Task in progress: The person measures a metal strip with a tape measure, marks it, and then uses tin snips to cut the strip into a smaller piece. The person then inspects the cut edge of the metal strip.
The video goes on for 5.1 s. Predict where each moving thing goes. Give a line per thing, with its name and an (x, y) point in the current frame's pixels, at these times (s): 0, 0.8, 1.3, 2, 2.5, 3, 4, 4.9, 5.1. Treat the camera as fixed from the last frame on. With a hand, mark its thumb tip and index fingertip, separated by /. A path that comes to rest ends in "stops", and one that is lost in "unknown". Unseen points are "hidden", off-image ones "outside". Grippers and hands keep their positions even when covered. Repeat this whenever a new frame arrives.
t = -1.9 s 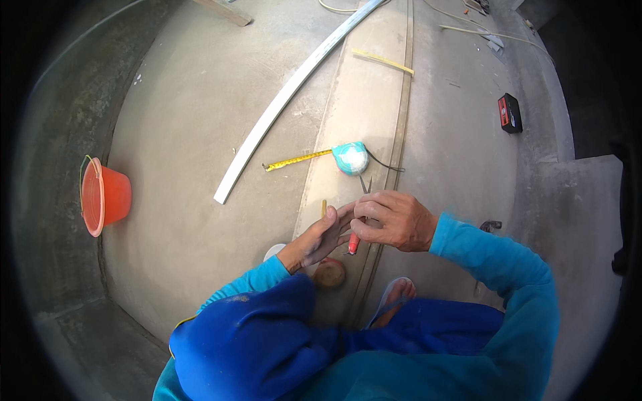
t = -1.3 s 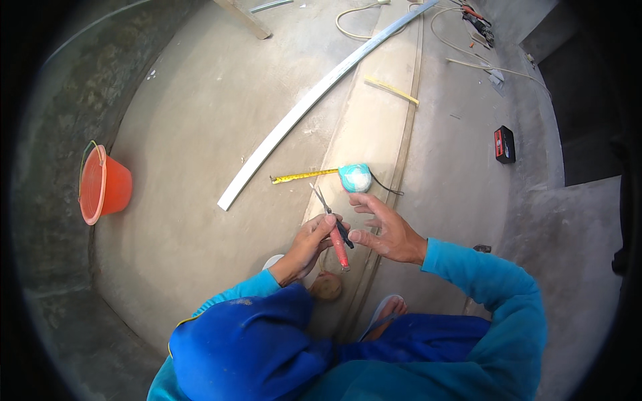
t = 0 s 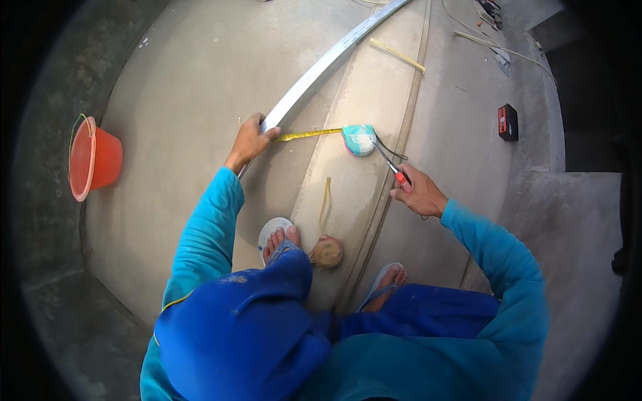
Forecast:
long silver metal strip: (321, 66) (299, 124) (306, 117) (320, 103) stops
red and black handled tin snips: (397, 172) (425, 177) stops
brown tape measure: (327, 253) (327, 253) (327, 247) (248, 239) (251, 223) (239, 228) (236, 247) stops
left hand: (276, 129)/(265, 123) (263, 175)/(260, 170) (258, 167)/(259, 166) (256, 213)/(273, 209) (260, 227)/(267, 221) (254, 202)/(262, 212) (243, 224)/(251, 228) (244, 221)/(251, 223) (245, 222)/(253, 221)
right hand: (394, 192)/(400, 181) (385, 209)/(389, 175) (333, 260)/(316, 235) (252, 218)/(258, 215) (257, 216)/(268, 216) (296, 100)/(297, 106) (353, 65)/(356, 68) (328, 87)/(329, 86) (327, 87)/(329, 87)

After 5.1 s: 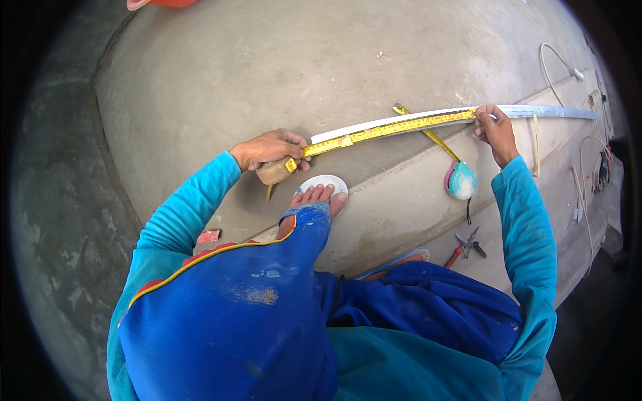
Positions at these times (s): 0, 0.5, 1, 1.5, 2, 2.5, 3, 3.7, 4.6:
left hand: (302, 156)/(310, 158) (308, 153)/(312, 150) (315, 151)/(314, 153) (315, 151)/(313, 154) (315, 153)/(313, 154) (308, 151)/(307, 152) stops

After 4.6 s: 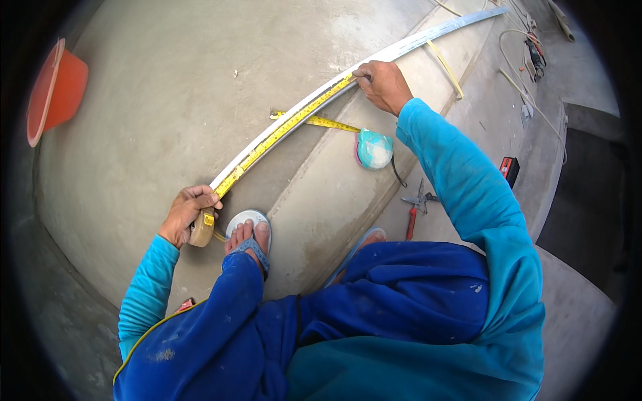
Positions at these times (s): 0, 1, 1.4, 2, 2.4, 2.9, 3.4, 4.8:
long silver metal strip: (341, 76) (341, 76) (341, 76) (343, 51) (344, 27) (333, 45) (316, 52) (304, 52)
red and black handled tin snips: (417, 206) (417, 206) (417, 206) (417, 206) (424, 204) (482, 151) (320, 131) (304, 116)
brown tape measure: (203, 228) (253, 207) (396, 209) (453, 218) stops
left hand: (216, 196)/(216, 197) (251, 155)/(264, 174) (328, 163)/(316, 118) (313, 89)/(292, 86) (296, 74)/(266, 72) (258, 109)/(242, 111) (250, 104)/(235, 105) (245, 103)/(229, 95)
right hand: (361, 78)/(357, 74) (288, 202)/(279, 174) (383, 217)/(383, 194) (400, 227)/(432, 192) (421, 218)/(434, 200) (459, 168)/(457, 166) (317, 155)/(325, 166) (299, 133)/(310, 145)

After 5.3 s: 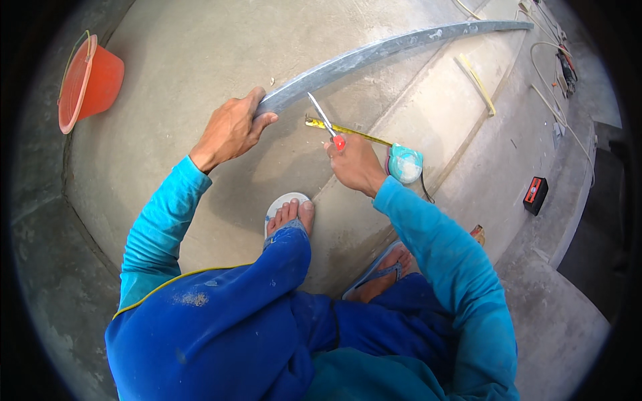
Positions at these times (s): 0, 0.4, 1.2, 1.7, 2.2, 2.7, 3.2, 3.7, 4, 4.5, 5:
long silver metal strip: (336, 68) (341, 69) (335, 71) (335, 71) (335, 71) (333, 73) (323, 77) (320, 75) stops
red and black handled tin snips: (334, 135) (341, 132) (354, 101) (344, 111) (332, 119) (336, 138) (330, 135) (330, 132) (329, 135) (330, 134) (331, 128)
left hand: (278, 116)/(262, 109) (278, 120)/(267, 108) (343, 162)/(343, 154) (344, 180)/(337, 166) (326, 167)/(311, 142) (277, 118)/(268, 104) (271, 117)/(266, 95) (272, 114)/(264, 102) (270, 117)/(263, 99) (268, 108)/(262, 94) (269, 110)/(263, 96)
right hand: (325, 145)/(337, 157) (331, 142)/(320, 149) (331, 105)/(341, 94) (330, 114)/(322, 114) (315, 125)/(320, 132) (328, 151)/(337, 160) (322, 150)/(338, 166) (323, 149)/(337, 159) (323, 146)/(338, 163) (322, 147)/(338, 164) (321, 140)/(336, 157)

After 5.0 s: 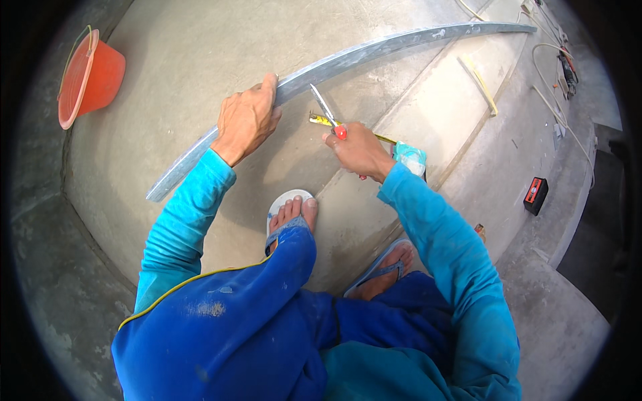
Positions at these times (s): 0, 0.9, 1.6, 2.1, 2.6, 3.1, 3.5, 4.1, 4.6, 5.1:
long silver metal strip: (325, 68) (335, 64) (332, 57) (335, 60) (334, 62) (335, 63) (339, 73) (337, 60) stops
red and black handled tin snips: (335, 124) (336, 125) (345, 133) (332, 122) (332, 124) (330, 127) (331, 131) (342, 133) (335, 129) (334, 127)
left hand: (273, 106)/(268, 92) (275, 107)/(275, 88) (265, 98)/(270, 83) (268, 103)/(270, 86) (266, 102)/(269, 87) (266, 107)/(271, 90) (276, 117)/(278, 109) (288, 91)/(277, 100) (288, 93)/(277, 104) (288, 97)/(277, 102)
right hand: (325, 136)/(340, 155) (326, 133)/(338, 141) (336, 149)/(350, 164) (325, 136)/(340, 158) (325, 136)/(339, 158) (321, 136)/(332, 149) (320, 138)/(332, 142) (336, 149)/(344, 153) (326, 142)/(341, 158) (328, 141)/(340, 158)

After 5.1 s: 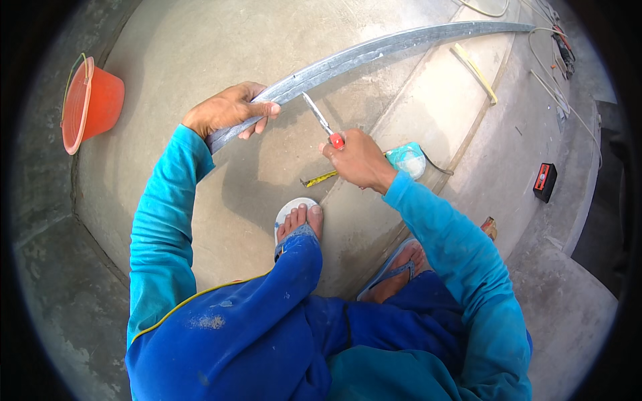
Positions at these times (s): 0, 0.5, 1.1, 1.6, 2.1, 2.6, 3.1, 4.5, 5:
long silver metal strip: (326, 68) (327, 69) (328, 71) (325, 53) (322, 59) (322, 60) (322, 63) (324, 68) (326, 67)
red and black handled tin snips: (331, 133) (330, 134) (331, 131) (334, 137) (325, 122) (329, 120) (328, 118) (328, 121) (334, 118)
left hand: (282, 109)/(272, 114) (283, 114)/(271, 116) (287, 119)/(269, 115) (269, 94)/(265, 105) (263, 114)/(268, 113) (265, 115)/(269, 116) stops
right hand: (326, 147)/(339, 164) (321, 145)/(334, 159) (328, 151)/(340, 162) (326, 154)/(341, 159) (316, 140)/(335, 157) (319, 139)/(338, 153) (316, 136)/(332, 149) (318, 138)/(333, 151) (320, 129)/(343, 141)

